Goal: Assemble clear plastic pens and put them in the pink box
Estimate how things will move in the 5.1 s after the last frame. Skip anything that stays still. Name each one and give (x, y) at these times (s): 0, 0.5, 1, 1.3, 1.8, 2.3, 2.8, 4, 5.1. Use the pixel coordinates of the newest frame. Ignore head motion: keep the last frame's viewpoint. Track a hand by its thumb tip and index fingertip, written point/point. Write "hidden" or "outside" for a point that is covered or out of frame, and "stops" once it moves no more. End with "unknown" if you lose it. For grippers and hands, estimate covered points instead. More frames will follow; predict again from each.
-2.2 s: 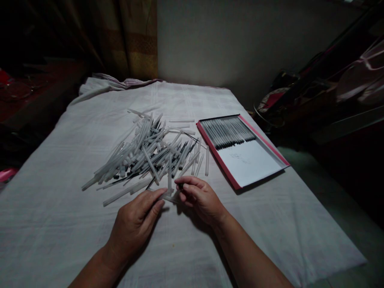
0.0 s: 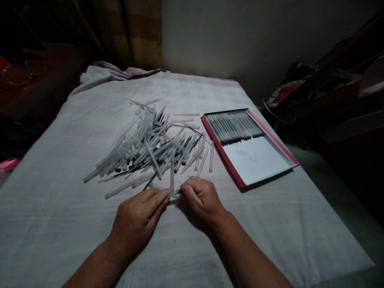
clear plastic pen: (172, 194) (171, 194) (171, 193) (171, 192) (171, 192) (171, 192) (171, 193) (181, 177) (174, 178)
left hand: (166, 202)/(173, 192) (166, 202)/(172, 192) (165, 201)/(172, 192) (166, 201)/(171, 191) (165, 201)/(172, 190) (166, 201)/(172, 191) (168, 203)/(172, 193) (121, 168)/(120, 164) (150, 181)/(147, 178)
right hand: (181, 185)/(182, 195) (180, 188)/(180, 195) (180, 191)/(178, 190) (181, 191)/(178, 189) (181, 190)/(178, 191) (180, 192)/(179, 191) (177, 196)/(173, 190) (188, 180)/(185, 179) (188, 180)/(186, 179)

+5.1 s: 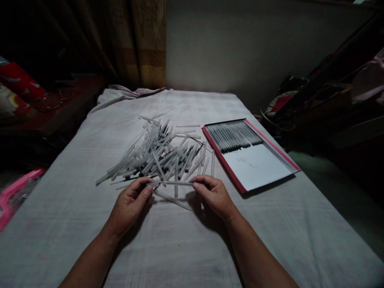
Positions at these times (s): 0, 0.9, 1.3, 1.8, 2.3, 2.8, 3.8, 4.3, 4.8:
clear plastic pen: (178, 184) (173, 192) (170, 189) (246, 132) (240, 135) (242, 133) hidden hidden hidden
clear plastic pen: (176, 177) (176, 177) (176, 177) (176, 177) (176, 177) (176, 177) (174, 175) (193, 174) (193, 178)
left hand: (157, 186)/(154, 184) (164, 194)/(162, 193) (159, 186)/(157, 183) (156, 182)/(156, 178) (156, 182)/(157, 180) (157, 182)/(157, 180) (145, 179)/(148, 182) (154, 187)/(152, 185) (159, 185)/(155, 186)
right hand: (191, 185)/(189, 185) (187, 194)/(181, 194) (186, 193)/(178, 195) (249, 132)/(247, 136) (239, 135)/(240, 137) (253, 132)/(249, 134) (176, 186)/(180, 188) (190, 178)/(195, 174) (188, 184)/(188, 181)

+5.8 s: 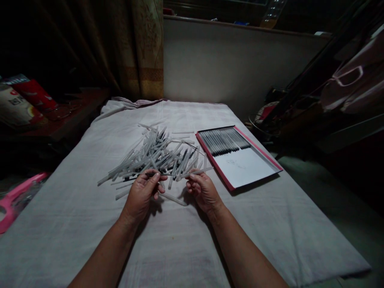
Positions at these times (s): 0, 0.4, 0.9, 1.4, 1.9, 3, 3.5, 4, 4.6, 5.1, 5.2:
clear plastic pen: (193, 171) (192, 172) (193, 173) (197, 168) (196, 173) (188, 176) (187, 178) (190, 181) (187, 178) stops
black pen refill: (164, 175) (167, 177) (175, 176) hidden hidden hidden hidden hidden hidden hidden hidden
left hand: (164, 174)/(158, 174) (165, 176)/(159, 176) (175, 182)/(172, 175) (128, 171)/(129, 172) (139, 175)/(140, 175) (171, 189)/(164, 186) (170, 189)/(164, 186) (170, 191)/(170, 187) (170, 188)/(168, 184) stops
right hand: (188, 175)/(192, 173) (187, 175)/(190, 173) (187, 174)/(189, 174) (200, 170)/(199, 170) (191, 176)/(192, 173) (180, 181)/(182, 179) (178, 184)/(179, 181) (176, 184)/(182, 190) (180, 179)/(183, 184) (183, 176)/(185, 178) (185, 175)/(185, 174)

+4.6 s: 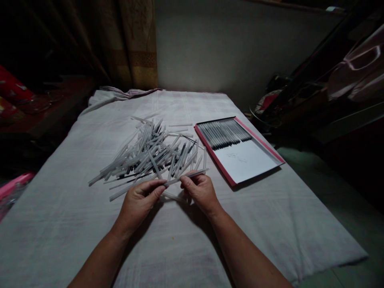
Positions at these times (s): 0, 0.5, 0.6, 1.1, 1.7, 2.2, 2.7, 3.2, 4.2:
clear plastic pen: (186, 177) (185, 176) (185, 175) (182, 174) stops
right hand: (178, 177)/(181, 182) (181, 174)/(183, 175) (184, 173)/(183, 170) (188, 170)/(188, 168) (190, 167)/(191, 170) (191, 167)/(191, 165) (188, 170)/(189, 170) (188, 170)/(188, 172) (188, 170)/(186, 168)

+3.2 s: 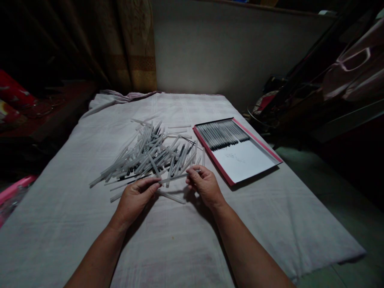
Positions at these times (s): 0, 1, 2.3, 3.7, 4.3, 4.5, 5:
clear plastic pen: (179, 174) (179, 174) (172, 184) (166, 186) (167, 184) (162, 181) (162, 181)
left hand: (161, 184)/(160, 180) (162, 184)/(161, 180) (169, 192)/(170, 187) (166, 190)/(169, 186) (166, 190)/(168, 186) (162, 187)/(163, 185) (163, 187)/(163, 184)
right hand: (187, 170)/(187, 172) (186, 171)/(185, 169) (174, 176)/(178, 182) (188, 170)/(185, 172) (186, 180)/(186, 177) (181, 186)/(178, 182) (183, 187)/(176, 181)

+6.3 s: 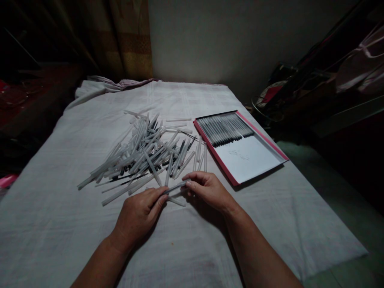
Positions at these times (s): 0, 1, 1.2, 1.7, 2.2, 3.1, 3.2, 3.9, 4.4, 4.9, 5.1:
clear plastic pen: (170, 190) (174, 183) (182, 174) (184, 165) (235, 124) (229, 126) (228, 127) (235, 126) stops
clear pen barrel: (185, 164) (185, 164) (185, 164) (185, 164) (185, 164) (185, 164) (185, 164) (185, 164) (183, 162) (195, 162) (199, 163)
left hand: (167, 197)/(170, 190) (162, 192)/(165, 187) (156, 188)/(160, 184) (162, 191)/(165, 190) stops
right hand: (182, 184)/(181, 182) (188, 172)/(190, 173) (195, 167)/(197, 165) (183, 163)/(180, 162) (235, 125)/(233, 124) (226, 127)/(225, 125) (225, 127)/(225, 124) (190, 150)/(186, 148) (180, 163)/(180, 156) (193, 166)/(193, 163) (201, 165)/(201, 162)

